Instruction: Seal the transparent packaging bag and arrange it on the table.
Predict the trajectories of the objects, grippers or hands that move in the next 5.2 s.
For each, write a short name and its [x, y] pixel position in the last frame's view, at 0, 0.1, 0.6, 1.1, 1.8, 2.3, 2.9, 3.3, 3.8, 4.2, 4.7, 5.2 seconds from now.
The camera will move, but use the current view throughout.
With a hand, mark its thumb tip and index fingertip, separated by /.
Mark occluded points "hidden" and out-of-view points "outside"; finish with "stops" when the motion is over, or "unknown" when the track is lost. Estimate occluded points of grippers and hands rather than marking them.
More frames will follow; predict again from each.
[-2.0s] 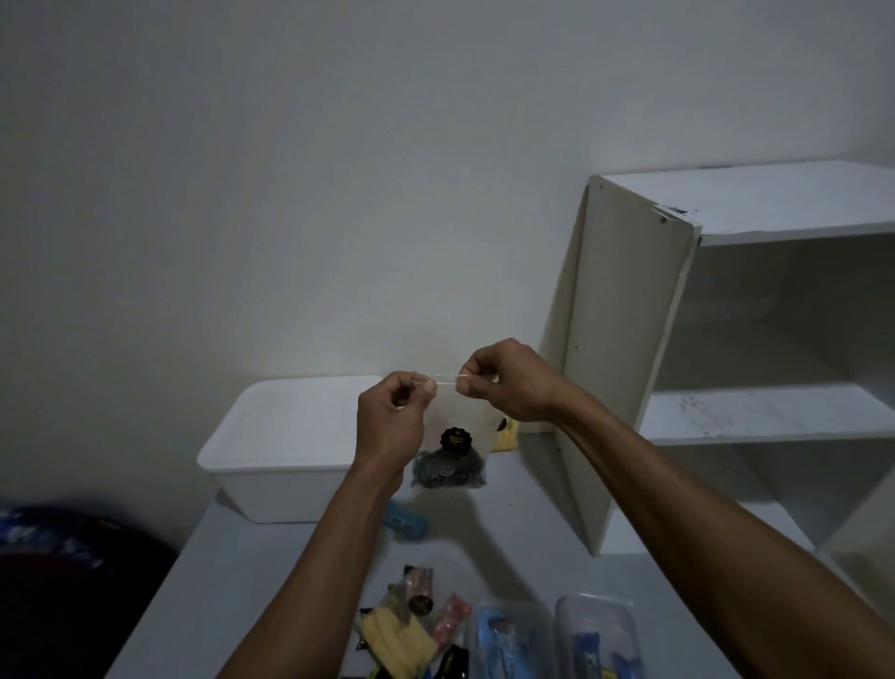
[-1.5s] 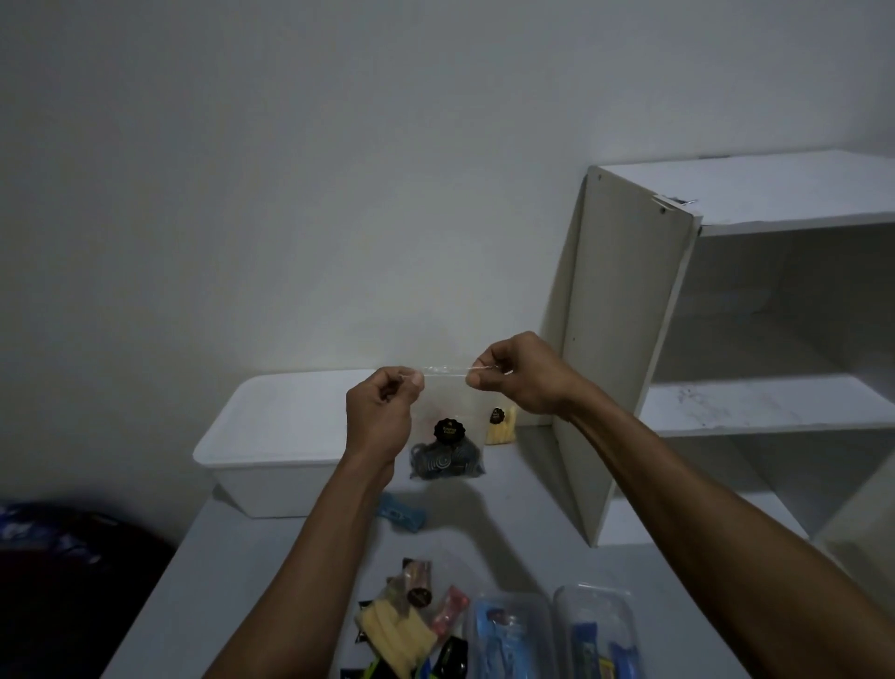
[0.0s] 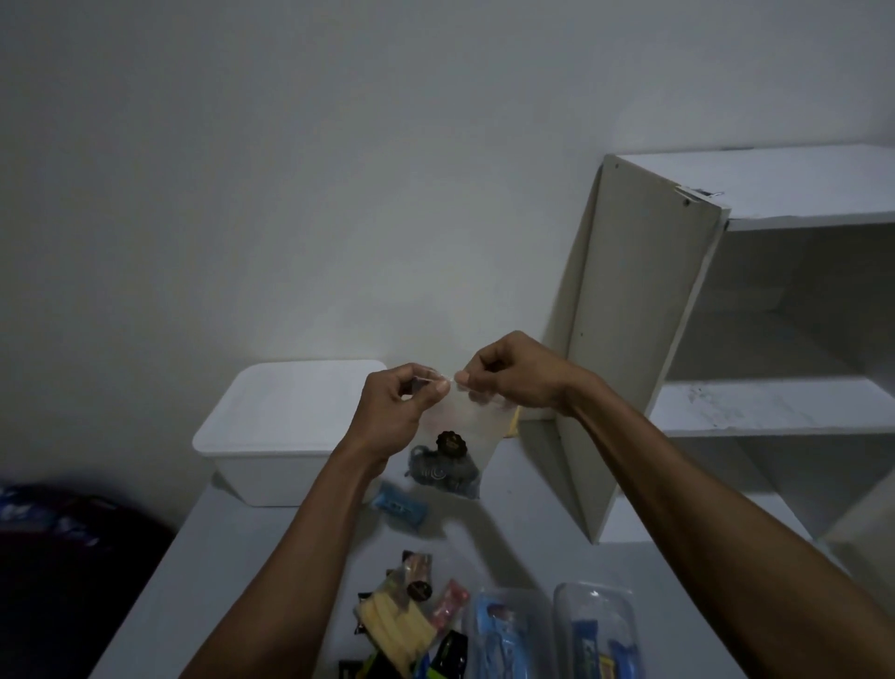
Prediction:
clear bag of dark snacks: [453, 441] [453, 444] [452, 437] [437, 441] [432, 454] [438, 465] [444, 438] [444, 399] [444, 399] [437, 401] stops
left hand: [447, 384]/[445, 384] [448, 385]/[443, 383] [425, 379]/[428, 391] [423, 382]/[427, 392] [425, 399]/[432, 409] [407, 411]/[411, 410] [423, 407]/[422, 406] [425, 383]/[427, 381] [421, 384]/[422, 386] [426, 380]/[413, 382] [420, 385]/[414, 389] [395, 530]/[386, 523]
right hand: [456, 373]/[466, 391] [456, 375]/[466, 391] [442, 384]/[446, 401] [444, 403]/[451, 422] [433, 415]/[438, 419] [463, 425]/[460, 430] [478, 406]/[478, 410] [469, 384]/[472, 391] [463, 384]/[466, 387] [465, 384]/[471, 381] [458, 399]/[465, 393] [443, 551]/[455, 541]

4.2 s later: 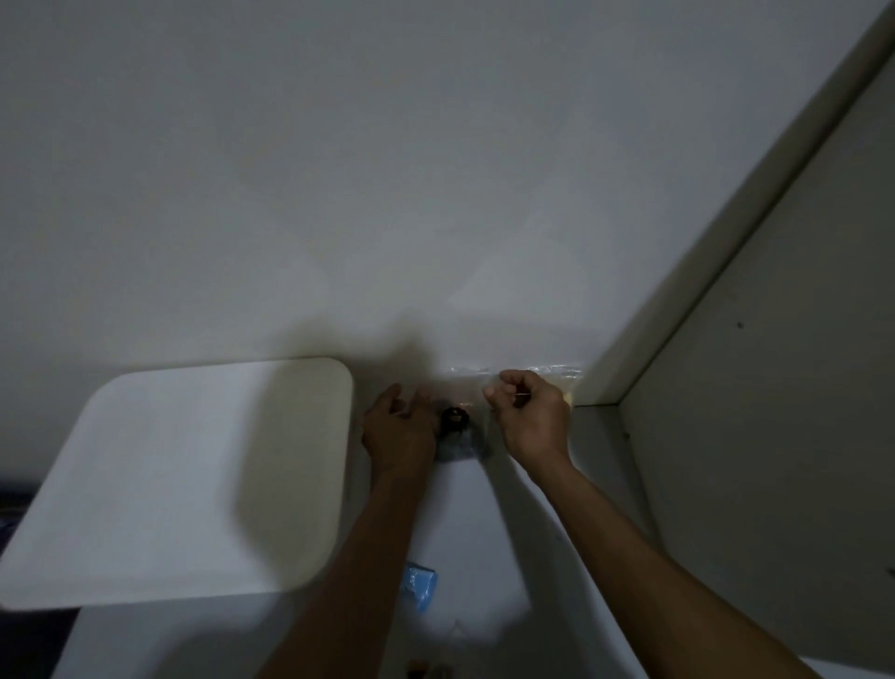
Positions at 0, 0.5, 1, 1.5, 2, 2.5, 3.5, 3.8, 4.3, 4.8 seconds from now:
large clear bag of yellow snacks: outside outside outside outside [414, 657] outside [491, 677] [445, 660] [445, 670] [441, 659]
left hand: [422, 390]/[401, 386] [412, 457]/[402, 451] outside outside outside outside outside outside outside outside
right hand: [489, 389]/[498, 381] [485, 455]/[497, 437] outside outside outside outside outside outside outside outside

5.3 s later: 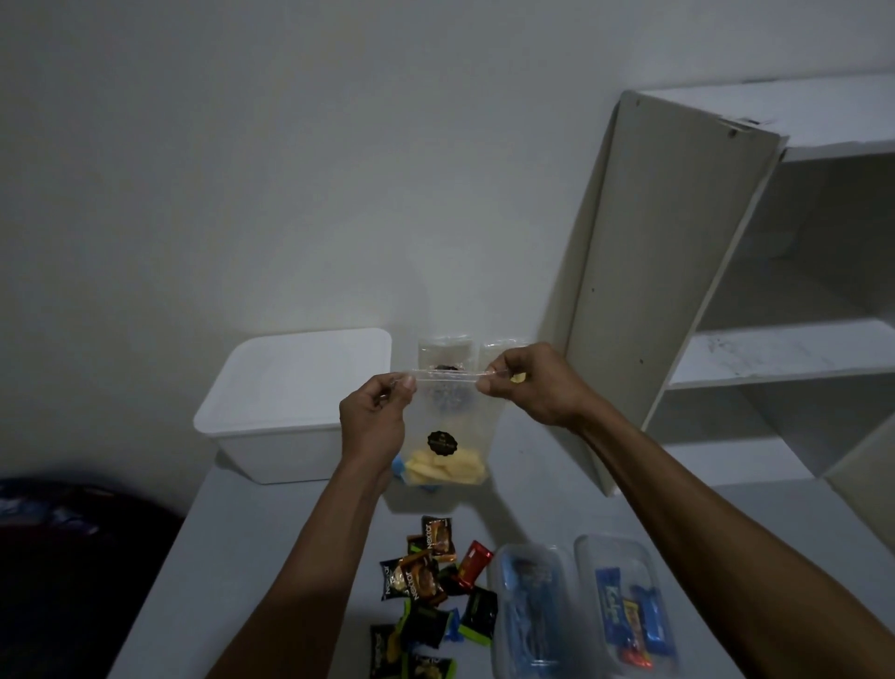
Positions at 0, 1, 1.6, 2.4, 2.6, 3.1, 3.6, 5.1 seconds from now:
large clear bag of yellow snacks: [445, 434] [458, 444] [453, 449] [442, 444] [428, 454] [452, 464] [509, 400] [511, 376]
left hand: [408, 378]/[410, 376] [435, 375]/[424, 376] [434, 386]/[436, 415] [437, 411]/[439, 433] [418, 408]/[424, 418] [399, 405]/[399, 402] [478, 360]/[477, 355] [483, 345]/[475, 352]
right hand: [481, 384]/[493, 392] [469, 387]/[478, 401] [458, 402]/[461, 413] [452, 409]/[448, 427] [432, 434]/[434, 423] [480, 418]/[476, 424] [549, 357]/[547, 362] [532, 351]/[545, 341]

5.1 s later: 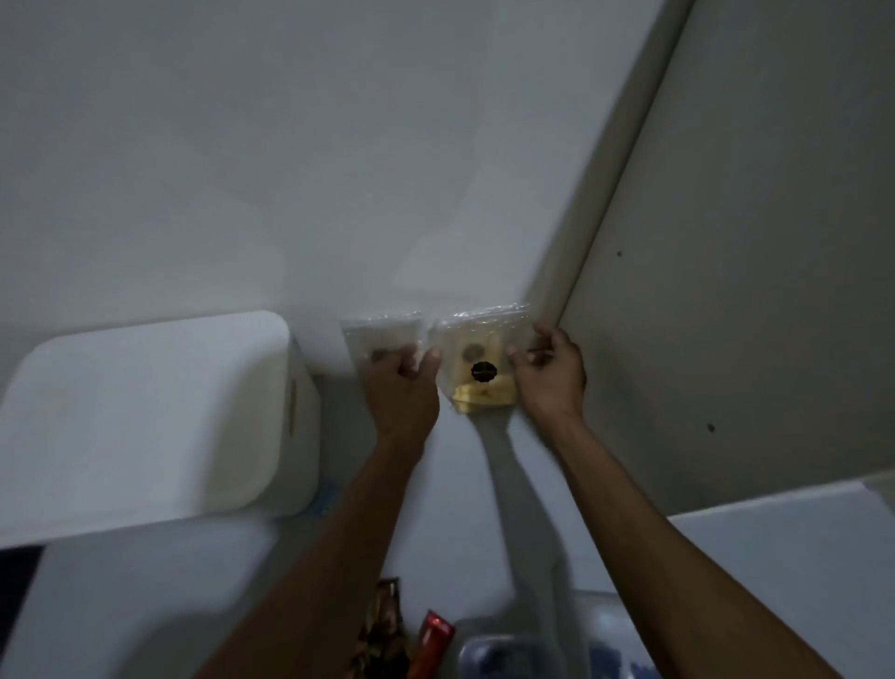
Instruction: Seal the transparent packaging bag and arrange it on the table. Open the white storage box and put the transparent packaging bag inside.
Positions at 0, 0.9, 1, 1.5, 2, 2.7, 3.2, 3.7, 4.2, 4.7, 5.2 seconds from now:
white storage box lid: [143, 420] [143, 420] [143, 420] [147, 417] [154, 412] [137, 405] [83, 451] outside outside outside [156, 655]
left hand: [435, 347]/[423, 350] outside outside [28, 480]/[2, 453] [18, 474]/outside outside outside outside outside outside outside
right hand: [512, 347]/[532, 326] [146, 610]/[203, 543] [140, 566]/[200, 502] [191, 449]/[247, 403] [184, 438]/[253, 391] [165, 434]/[240, 395] [75, 530]/[184, 456] outside outside outside outside

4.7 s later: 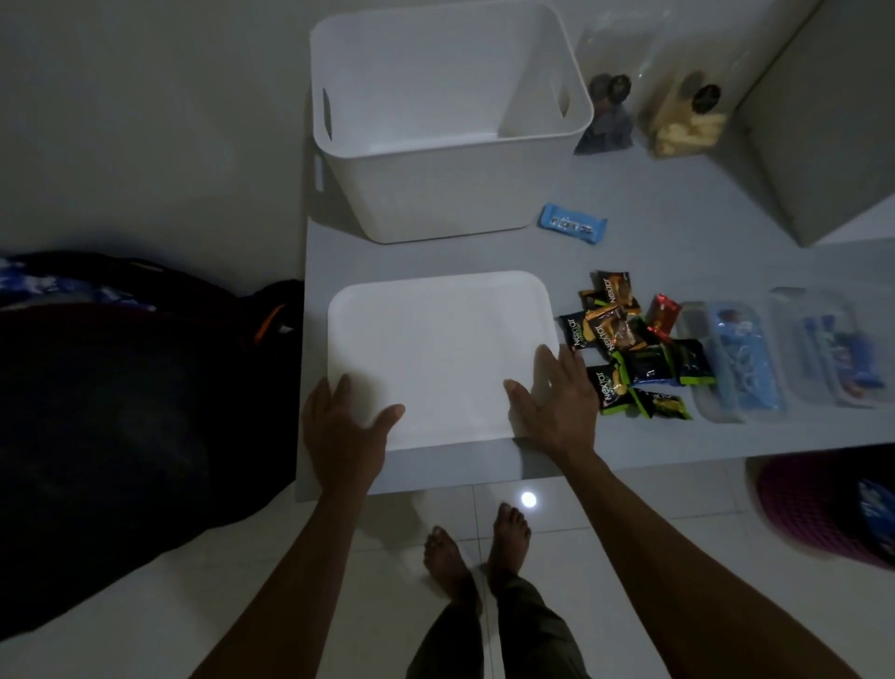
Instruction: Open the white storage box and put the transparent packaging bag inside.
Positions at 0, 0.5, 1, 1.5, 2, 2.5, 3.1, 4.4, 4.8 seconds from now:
clear bag of dark snacks: [615, 92] [615, 92] [615, 92] [615, 92] [615, 92] [621, 98] [639, 99] outside outside
large clear bag of yellow snacks: [699, 101] [699, 101] [699, 101] [699, 101] [703, 93] [685, 114] [698, 111] outside outside
white storage box lid: [443, 358] [457, 273] stops
left hand: [398, 408]/[344, 381] [458, 399]/[404, 391] [697, 313]/[638, 286] [771, 132]/[710, 125] [663, 55]/[630, 71] [630, 70]/[600, 72] [640, 53]/[628, 55] outside outside
right hand: [511, 379]/[544, 352] [589, 389]/[613, 359] [813, 323]/[816, 297] [888, 91]/[877, 73] [781, 29]/[799, 9] [751, 54]/[796, 18] [773, 44]/[787, 45] outside outside

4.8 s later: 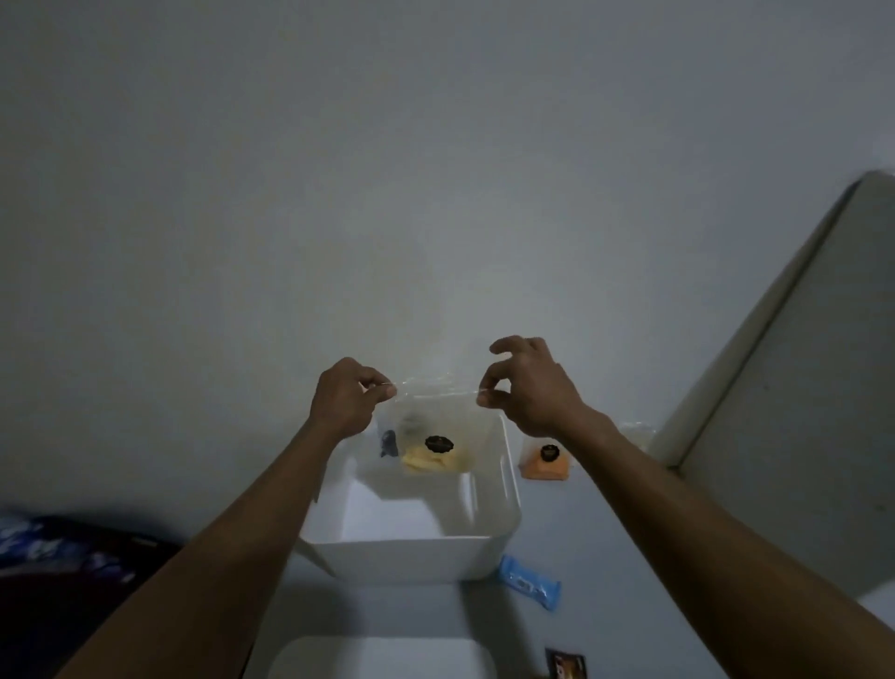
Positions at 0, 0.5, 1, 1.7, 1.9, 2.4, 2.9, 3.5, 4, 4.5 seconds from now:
clear bag of dark snacks: [401, 430] [432, 454] [440, 455] [450, 456] stops
large clear bag of yellow snacks: [441, 437] [447, 475] [456, 470] stops
clear bag of orange snacks: [547, 454] [547, 454] [547, 454] [547, 454] [547, 454] [547, 454] [562, 452] [588, 446] [587, 441] [460, 429]
small clear bag of yellow sticks: [635, 435] [635, 435] [635, 435] [635, 435] [635, 435] [635, 435] [627, 454] [632, 458] [656, 436] [523, 429]
left hand: [393, 388]/[388, 388] [424, 417]/[419, 416] [437, 423]/[433, 422] [435, 403]/[425, 397] [482, 407]/[470, 396] [564, 444]/[535, 444] [557, 446]/[532, 446] [594, 431]/[564, 443] [568, 406]/[566, 412] [442, 384]/[436, 388]
right hand: [480, 395]/[481, 391] [474, 432]/[476, 429] [481, 430]/[485, 426] [508, 432]/[521, 411] [574, 441]/[585, 420] [663, 456]/[675, 441] [637, 451]/[652, 447] [648, 441]/[646, 441] [669, 405]/[669, 404] [553, 381]/[558, 377]

